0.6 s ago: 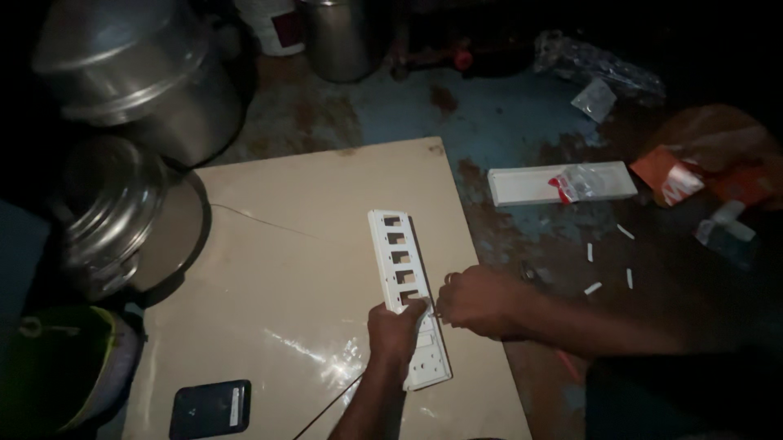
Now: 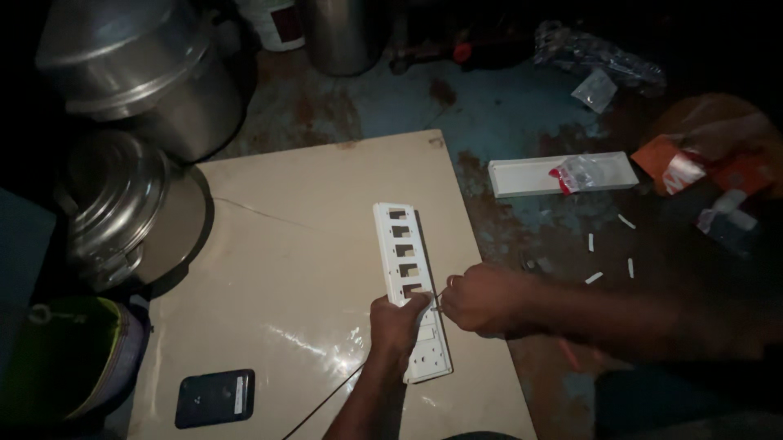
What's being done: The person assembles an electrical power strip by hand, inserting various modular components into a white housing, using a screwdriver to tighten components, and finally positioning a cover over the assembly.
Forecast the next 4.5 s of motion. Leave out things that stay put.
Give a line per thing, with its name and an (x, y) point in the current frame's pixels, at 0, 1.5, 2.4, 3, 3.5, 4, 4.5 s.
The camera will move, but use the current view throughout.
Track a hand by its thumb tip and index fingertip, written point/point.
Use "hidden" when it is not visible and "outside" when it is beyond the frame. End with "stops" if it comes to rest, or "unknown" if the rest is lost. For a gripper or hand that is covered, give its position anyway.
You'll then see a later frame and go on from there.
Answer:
yellow-handled screwdriver: hidden hidden hidden (454, 314) (440, 313) (437, 314) (457, 303)
left hand: (425, 298)/(427, 296) (428, 296)/(428, 298) (427, 296)/(427, 298) (405, 291)/(417, 284) stops
right hand: (462, 313)/(464, 304) (448, 305)/(461, 295) (441, 303)/(458, 303) (443, 325)/(448, 312) (442, 327)/(434, 312) (446, 327)/(430, 317) (442, 317)/(445, 313)

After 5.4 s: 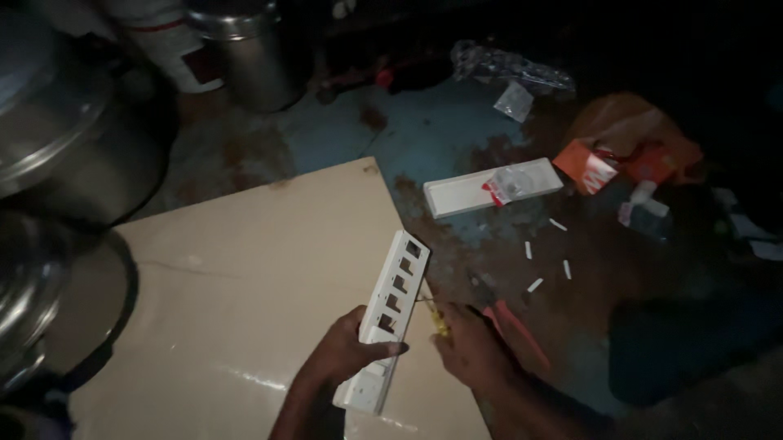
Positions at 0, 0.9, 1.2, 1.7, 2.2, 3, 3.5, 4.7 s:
white switch and socket faceplate: (387, 324) (390, 312) (384, 313) (384, 313) (384, 313) (384, 313) (388, 314) (367, 312)
yellow-handled screwdriver: (436, 317) (428, 345) stops
white rectangular back cover: (492, 187) (484, 191) (427, 248) (403, 269) (396, 262) (377, 251) (376, 255) (344, 253)
clear plastic packet with red strip: (509, 185) (509, 185) (472, 238) (511, 235) stops
left hand: (399, 348)/(388, 322) (386, 358)/(375, 297) (377, 292)/(382, 284) (355, 305)/(361, 289) (346, 287)/(348, 269) (355, 297)/(334, 269) (402, 362)/(392, 298) (397, 347)/(379, 290)
right hand: (435, 336)/(435, 308) (466, 237)/(457, 225) (420, 299)/(408, 287) (469, 266)/(472, 249) (466, 256)/(464, 244) (507, 258)/(512, 238) (441, 258)/(441, 241) (434, 285)/(439, 270)

